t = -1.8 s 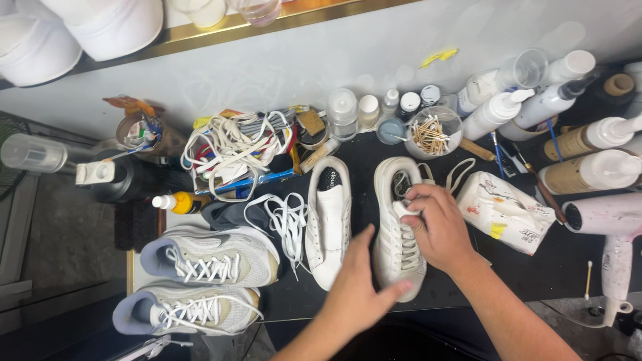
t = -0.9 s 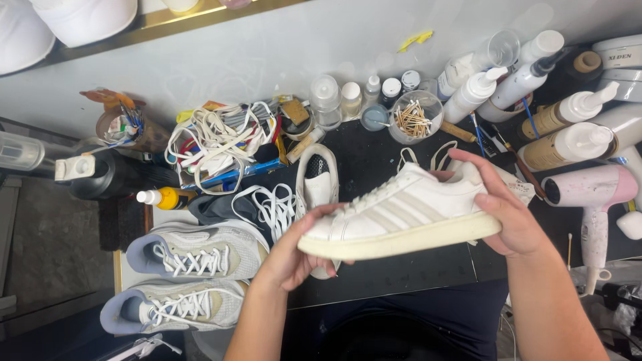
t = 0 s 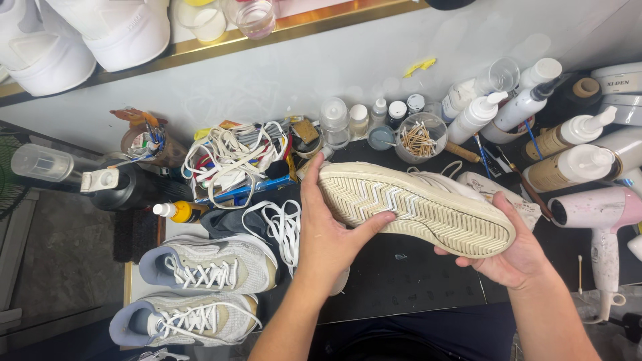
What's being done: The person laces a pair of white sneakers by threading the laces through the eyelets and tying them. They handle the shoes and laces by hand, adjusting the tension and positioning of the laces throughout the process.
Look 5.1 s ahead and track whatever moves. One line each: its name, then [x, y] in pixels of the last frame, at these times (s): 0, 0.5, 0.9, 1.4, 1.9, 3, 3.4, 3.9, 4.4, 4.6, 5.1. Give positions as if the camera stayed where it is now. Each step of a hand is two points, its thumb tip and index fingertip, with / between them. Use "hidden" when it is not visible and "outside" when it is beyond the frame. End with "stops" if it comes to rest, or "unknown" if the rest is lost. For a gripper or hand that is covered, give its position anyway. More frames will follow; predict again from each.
white sneaker with side stripes: [413, 208] [582, 192] outside outside outside hidden hidden hidden hidden hidden hidden
white sneaker with side stripes: [339, 279] [329, 220] [326, 210] [323, 195] [336, 200] [351, 205] stops
bright white shoelace: [279, 226] [279, 226] [279, 226] [279, 226] [279, 226] [268, 210] [294, 210] [215, 115] [230, 143] stops
cream flat shoelace: [446, 170] [446, 170] [446, 170] [446, 170] [446, 170] [446, 170] [416, 189] [415, 198] [425, 196] [403, 206] [383, 224]
left hand: [387, 214]/[322, 157] [343, 221]/[302, 186] [345, 236]/[291, 198] [344, 212]/[295, 176] [353, 228]/[305, 194] [297, 238]/[288, 206] [290, 213]/[289, 200] [216, 132]/[210, 113] [289, 194]/[288, 184] [373, 238]/[363, 205] [327, 241]/[329, 231]
right hand: [504, 192]/[446, 198] outside/[636, 190] outside outside [422, 219]/[434, 179] [393, 211]/[403, 183] [404, 212]/[404, 203] [419, 213]/[417, 206] [442, 211]/[443, 208] [424, 223]/[423, 217] [425, 229]/[424, 220]

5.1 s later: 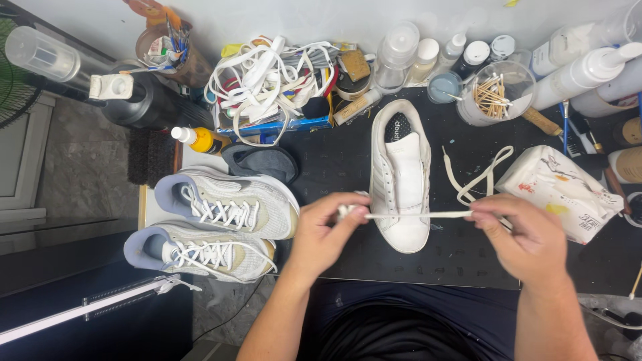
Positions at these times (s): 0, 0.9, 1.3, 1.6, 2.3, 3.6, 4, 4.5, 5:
cream flat shoelace: [451, 213] [460, 182] [463, 185] [459, 197] [434, 231] [484, 213] [485, 215] [508, 226] [469, 234]
left hand: [362, 210]/[366, 199] [274, 179]/[273, 167] [303, 185]/[300, 171] [349, 199]/[347, 183] [320, 197]/[321, 187] [395, 218]/[391, 197] [398, 222]/[402, 207] [408, 225]/[400, 213] [397, 208]/[395, 200]
right hand: [479, 215]/[482, 204] [574, 187]/[586, 185] [574, 198]/[580, 193] [521, 221]/[518, 205] [441, 236]/[439, 228] [399, 225]/[398, 214] [399, 224]/[400, 215] [432, 206]/[436, 201] [454, 176]/[462, 160]

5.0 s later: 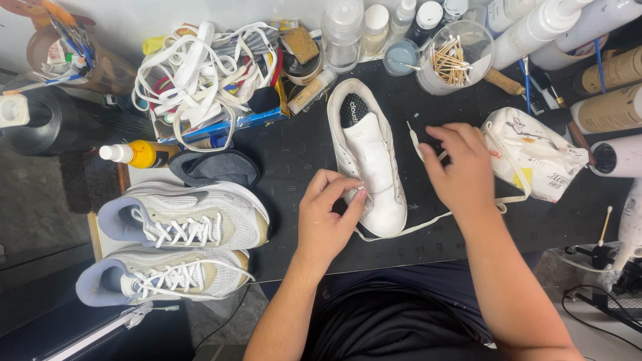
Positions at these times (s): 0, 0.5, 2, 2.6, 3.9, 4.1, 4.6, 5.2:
white sneaker with side stripes: [367, 157] [367, 155] [364, 152] [363, 159] [363, 159] [354, 152] [358, 157] [344, 145]
cream flat shoelace: [441, 217] [436, 218] [483, 194] [457, 192] [397, 191] [385, 189] [387, 188] [373, 191]
left hand: [365, 195]/[362, 187] [359, 217]/[358, 215] [387, 198]/[387, 190] [332, 196]/[331, 189] [377, 166]/[374, 162] [356, 147]/[361, 142] [354, 129]/[360, 120] [340, 246]/[335, 213]
right hand: [422, 150]/[428, 132] [416, 162]/[421, 159] [398, 199]/[402, 189] [376, 202]/[373, 188] [360, 138]/[360, 130] [367, 149]/[362, 145] [360, 162]/[355, 153] [348, 142]/[345, 134]

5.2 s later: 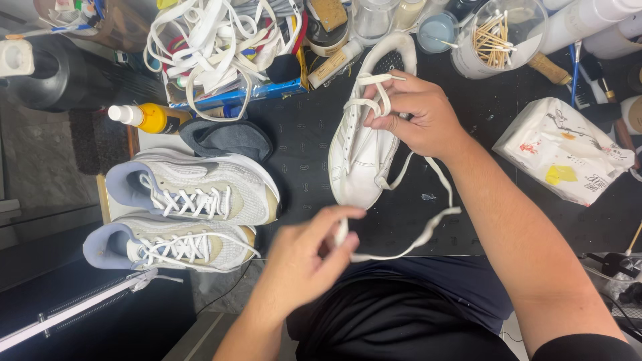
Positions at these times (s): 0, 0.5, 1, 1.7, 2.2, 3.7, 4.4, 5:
white sneaker with side stripes: [369, 128] [384, 133] [376, 136] [387, 137] [384, 140] [378, 134] [370, 119] [381, 121]
cream flat shoelace: [393, 180] [399, 183] [396, 176] [405, 162] [389, 125] [380, 106] [389, 130] [403, 126]
left hand: [353, 236]/[351, 201] [393, 127]/[371, 124] [386, 88]/[386, 76] [401, 108]/[395, 111] [389, 78]/[388, 72] [367, 106]/[365, 85] [377, 187]/[372, 185] [373, 179]/[373, 177]
right hand: [371, 127]/[367, 118] [387, 92]/[384, 90] [384, 131]/[382, 119] [414, 62]/[405, 66] [397, 86]/[390, 87] [375, 115]/[375, 106] [394, 112]/[382, 106] [422, 102]/[406, 104]

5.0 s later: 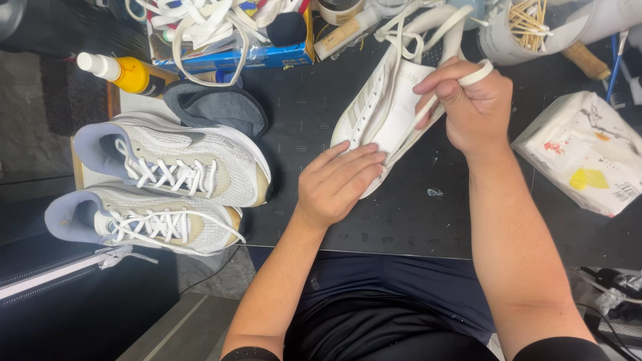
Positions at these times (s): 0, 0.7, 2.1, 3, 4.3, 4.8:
white sneaker with side stripes: [393, 105] [394, 109] [406, 121] [423, 135] stops
cream flat shoelace: [416, 115] [398, 97] [420, 106] [397, 125] [404, 184] [421, 191]
left hand: [377, 170]/[377, 168] [380, 178]/[379, 175] [411, 149]/[401, 142] [394, 139]/[402, 144] [173, 178]/[192, 180] [252, 179]/[271, 162]
right hand: [441, 89]/[422, 91] [417, 71]/[419, 62] [440, 64]/[425, 55] [402, 99]/[415, 94] [623, 76]/[624, 74] [621, 199]/outside

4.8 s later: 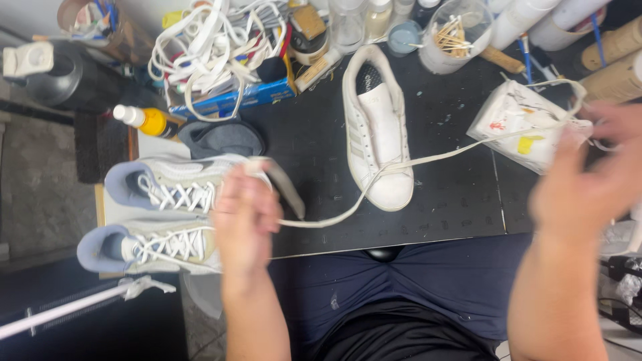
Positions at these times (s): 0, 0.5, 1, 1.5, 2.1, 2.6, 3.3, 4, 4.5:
cream flat shoelace: [381, 170] [387, 175] [378, 167] [372, 180] [367, 179] [368, 173] [372, 169] [403, 164] [407, 164]
left hand: [251, 182]/[263, 169] [307, 211]/[322, 212] [269, 205]/[281, 206] [372, 198]/[369, 172] [360, 179]/[356, 172] [364, 178]/[361, 174] [370, 172]/[372, 158] [367, 162]/[372, 158] [368, 173]/[376, 157]
right hand: [530, 150]/[553, 132] [409, 174]/[406, 161] [431, 152]/[428, 141] [366, 191]/[375, 177] [374, 172]/[371, 165] [372, 172]/[368, 165] [374, 168]/[375, 164] [576, 117]/[573, 115] [488, 143]/[485, 133]

